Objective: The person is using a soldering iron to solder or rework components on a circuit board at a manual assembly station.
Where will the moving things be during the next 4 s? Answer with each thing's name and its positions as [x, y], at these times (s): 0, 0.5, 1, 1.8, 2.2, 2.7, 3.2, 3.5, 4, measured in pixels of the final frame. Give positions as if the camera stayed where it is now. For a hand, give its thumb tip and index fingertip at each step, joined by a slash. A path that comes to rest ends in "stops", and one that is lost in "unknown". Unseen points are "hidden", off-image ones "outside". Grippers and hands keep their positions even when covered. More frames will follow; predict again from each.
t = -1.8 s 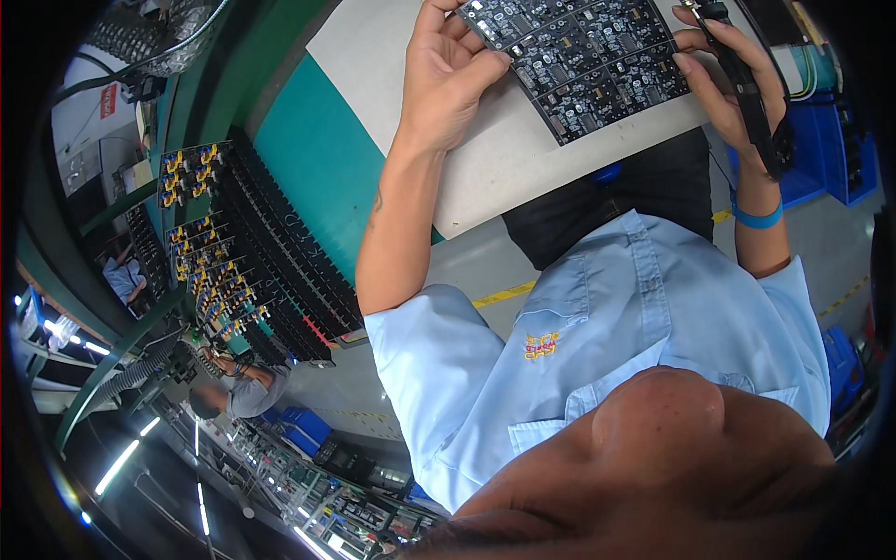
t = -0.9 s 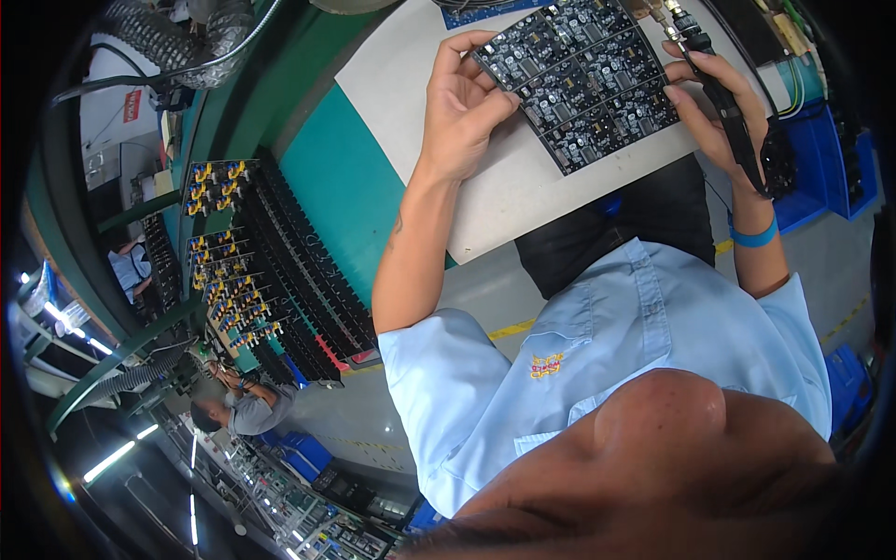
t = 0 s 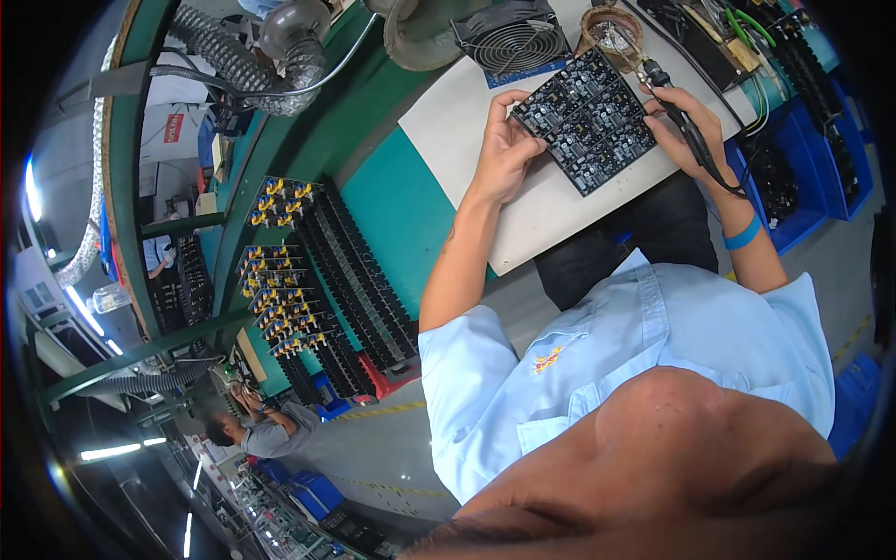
black soldering iron with solder feeder: [679, 116] [677, 118] [675, 118] [683, 105] [705, 128] [700, 143] [703, 141] [697, 102] [687, 98]
left hand: [540, 152]/[526, 96] [547, 159]/[527, 96] stops
right hand: [656, 122]/[654, 91] [654, 122]/[652, 92] [656, 123]/[654, 92] [660, 107]/[660, 78] [687, 132]/[686, 101] [685, 149]/[678, 125] [688, 143]/[681, 121] [680, 111]/[676, 81] [671, 100]/[668, 72]

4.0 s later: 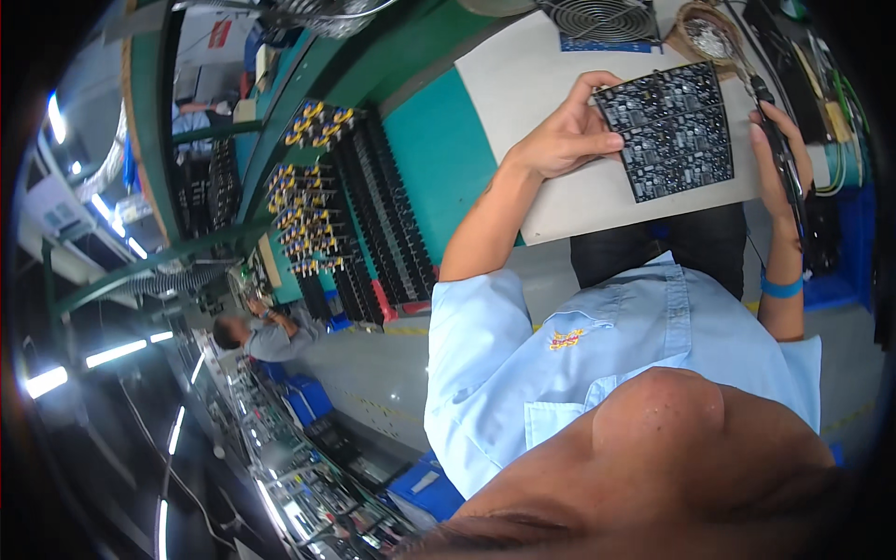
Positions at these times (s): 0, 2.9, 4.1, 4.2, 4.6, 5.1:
black circuit board panel: [668, 130] [313, 265] [319, 272] stops
black circuit board panel: [321, 125] [321, 125] [321, 125] [321, 125] [303, 121] [545, 125]
left hand: [621, 149]/[621, 79] [325, 267]/[304, 279] [350, 87]/[289, 134] [335, 91]/[288, 141] [323, 91]/[282, 134] [429, 102]/[478, 65]

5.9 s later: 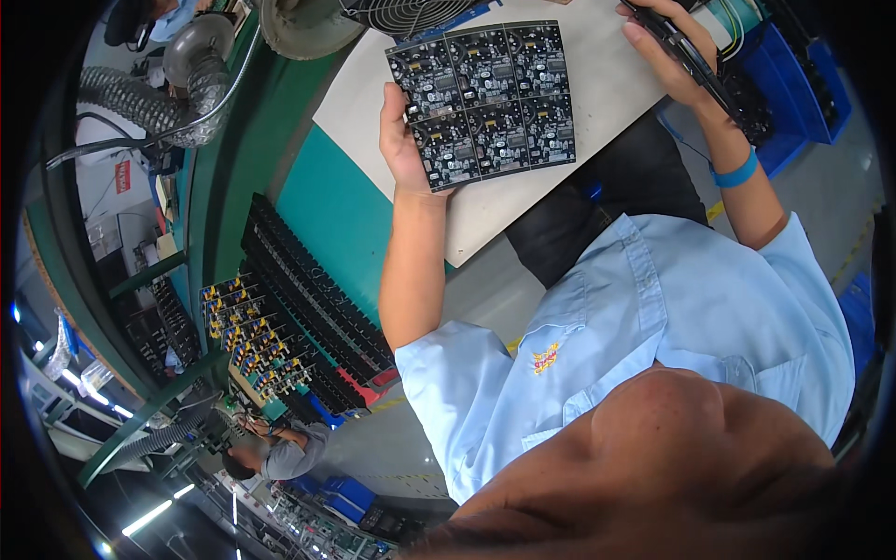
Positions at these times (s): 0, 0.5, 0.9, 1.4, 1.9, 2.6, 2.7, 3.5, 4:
black circuit board panel: [483, 104] [487, 107] [501, 110] [483, 114] [466, 123] stops
black soldering iron with solder feeder: [676, 45] [644, 52] [654, 59] [633, 93] [635, 94] [653, 92] [661, 110] [642, 110] hidden
left hand: [382, 93]/[424, 62] [378, 97]/[415, 68] [401, 97]/[455, 61] [430, 117]/[422, 78] [418, 94]/[390, 64] [403, 81]/[392, 68] [402, 80]/[392, 68] [391, 77]/[390, 68] [384, 75]/[390, 69]
right hand: [632, 30]/[630, 2] [565, 57]/[561, 7] [579, 70]/[578, 16] [582, 90]/[578, 48] [597, 82]/[592, 53] [630, 103]/[622, 64] [642, 114]/[628, 78] [620, 121]/[609, 88] unknown

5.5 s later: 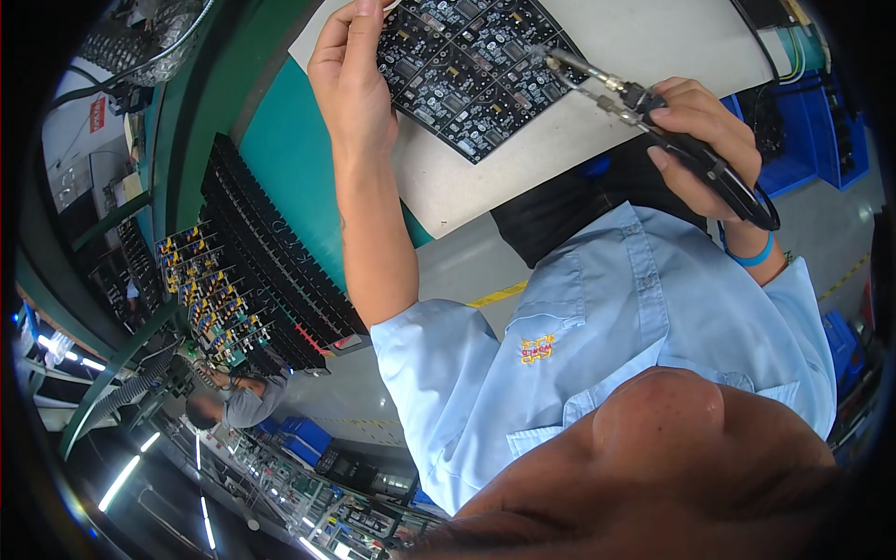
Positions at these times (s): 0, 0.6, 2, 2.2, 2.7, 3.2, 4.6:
black soldering iron with solder feeder: [686, 144] [724, 60] [703, 58] stops
right hand: [658, 153]/[651, 117] [676, 36]/[687, 2] [674, 53]/[676, 14] stops

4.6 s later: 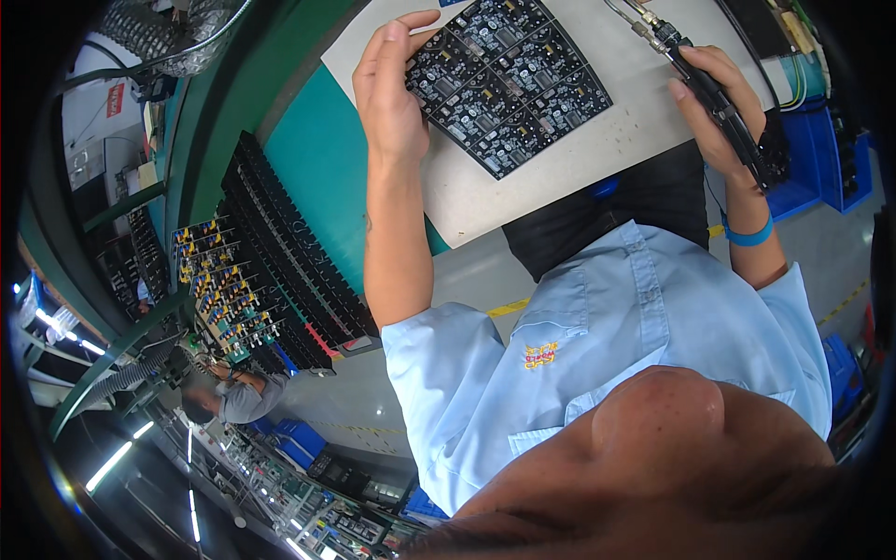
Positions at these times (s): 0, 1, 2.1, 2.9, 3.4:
black soldering iron with solder feeder: [704, 88] [685, 80] [685, 85] stops
left hand: [400, 26]/[431, 10] [414, 35]/[438, 18] [398, 34]/[435, 17] [389, 34]/[432, 23] [377, 36]/[428, 21]
right hand: [677, 88]/[679, 50] [656, 89]/[657, 45] stops

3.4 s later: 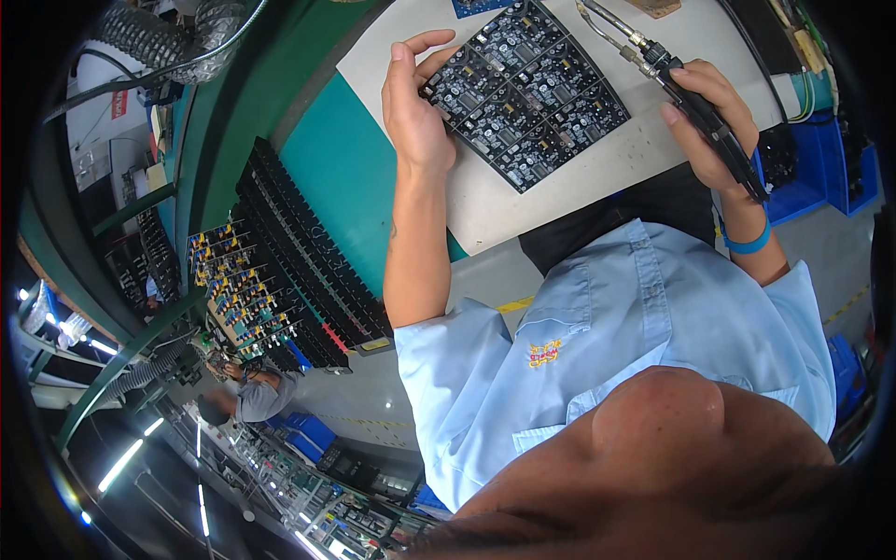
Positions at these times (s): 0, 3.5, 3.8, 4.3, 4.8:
black circuit board panel: [525, 94] hidden [548, 89] stops
black soldering iron with solder feeder: [694, 108] [664, 140] [674, 143] [723, 78] [711, 102]
right hand: [667, 108]/[670, 72] [644, 147]/[628, 111] [654, 146]/[641, 108] [688, 70]/[701, 34] unknown

